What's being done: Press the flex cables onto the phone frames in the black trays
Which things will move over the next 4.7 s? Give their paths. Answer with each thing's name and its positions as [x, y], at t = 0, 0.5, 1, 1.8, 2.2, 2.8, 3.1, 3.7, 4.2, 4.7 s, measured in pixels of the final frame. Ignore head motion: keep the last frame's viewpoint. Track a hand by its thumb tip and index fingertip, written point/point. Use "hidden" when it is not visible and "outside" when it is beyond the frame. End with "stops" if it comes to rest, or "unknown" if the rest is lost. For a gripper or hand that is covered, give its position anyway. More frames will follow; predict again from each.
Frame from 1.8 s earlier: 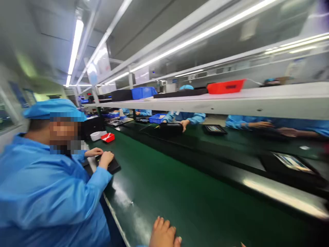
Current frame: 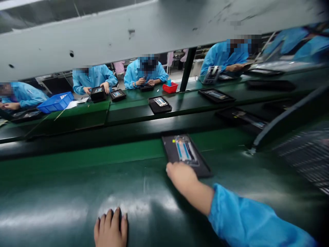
black tray with phone frame: [185, 155] outside outside stops
white pen-shaped pressing tool: hidden hidden hidden hidden [184, 240] outside outside outside outside outside
left hand: [121, 218]/[117, 209] [127, 239]/[131, 226] [123, 221]/[124, 212] outside/[160, 243] outside outside outside outside outside outside
right hand: [171, 172]/[170, 173] [154, 220]/[150, 211] [157, 223]/[162, 217] [174, 245]/[168, 240] [175, 244]/[173, 235] [193, 230]/[191, 214] outside/[192, 234] outside/[191, 239] outside/[191, 240] outside

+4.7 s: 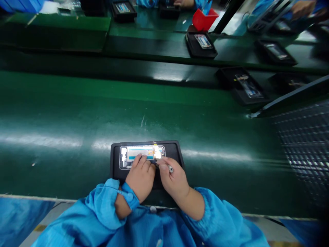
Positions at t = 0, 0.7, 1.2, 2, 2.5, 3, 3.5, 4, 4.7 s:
white pen-shaped pressing tool: [167, 167] [170, 158] [168, 157] [164, 148] [164, 148] [163, 147] [164, 147] [164, 146] [157, 150]
left hand: [153, 169]/[155, 166] [149, 158]/[152, 157] [147, 152]/[147, 155] [148, 153]/[151, 150] [147, 153]/[150, 149] [147, 153]/[149, 149] [149, 153]/[150, 150] [146, 153]/[150, 150] [145, 155]/[151, 148]
right hand: [161, 164]/[157, 162] [180, 148]/[173, 147] [176, 147]/[169, 145] [165, 141]/[164, 137] [161, 143]/[157, 138] [160, 141]/[155, 138] [165, 139]/[163, 135] [165, 139]/[163, 135] [152, 144]/[148, 142]

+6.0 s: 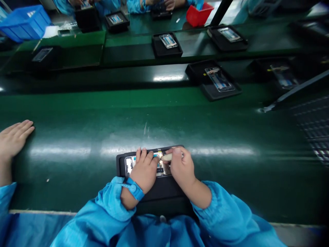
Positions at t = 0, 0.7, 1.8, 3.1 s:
white pen-shaped pressing tool: [170, 157] [169, 157] [163, 158] [170, 156]
right hand: [175, 147]/[168, 153] [173, 148]/[167, 153] [156, 153]/[155, 160] [168, 148]/[164, 153]

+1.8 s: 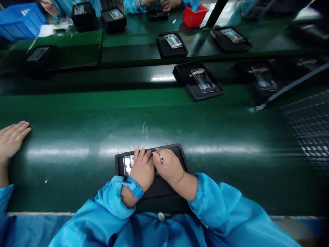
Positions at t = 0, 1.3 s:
white pen-shaped pressing tool: [160, 158] [167, 155]
right hand: [154, 153]/[153, 160] [166, 148]/[162, 153]

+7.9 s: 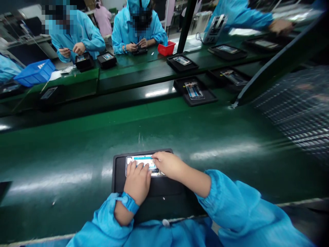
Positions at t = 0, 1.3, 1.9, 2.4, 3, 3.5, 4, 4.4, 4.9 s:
white pen-shaped pressing tool: hidden [170, 170] [169, 172] [169, 172] [166, 167] [165, 156] [164, 157] [163, 158] [160, 161]
left hand: [149, 171]/[149, 165] [156, 175]/[158, 176] [155, 175]/[158, 176] [154, 175]/[157, 176] [152, 163]/[154, 162] [154, 163]/[155, 161] [153, 164]/[154, 160] stops
right hand: [154, 159]/[150, 158] [175, 161]/[173, 156] [170, 166]/[167, 162] [163, 164]/[159, 166] [167, 159]/[164, 156] [167, 146]/[165, 145] [165, 150]/[163, 146] [162, 150]/[159, 147] [156, 151]/[152, 154]

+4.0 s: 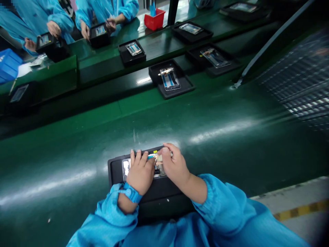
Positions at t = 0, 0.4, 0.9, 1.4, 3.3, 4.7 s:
black tray with phone frame: [143, 174] [143, 174] [144, 177] [144, 175] [16, 177] [16, 177]
black tray with phone frame: [171, 79] [171, 79] [171, 79] [171, 79] [171, 79] [145, 189]
white pen-shaped pressing tool: [163, 157] [162, 158] [160, 163] [163, 157] [161, 138] hidden
right hand: [164, 149]/[161, 144] [160, 150]/[156, 146] [154, 152]/[149, 155] [160, 150]/[157, 146] [157, 120]/[159, 123] [150, 160]/[151, 152]

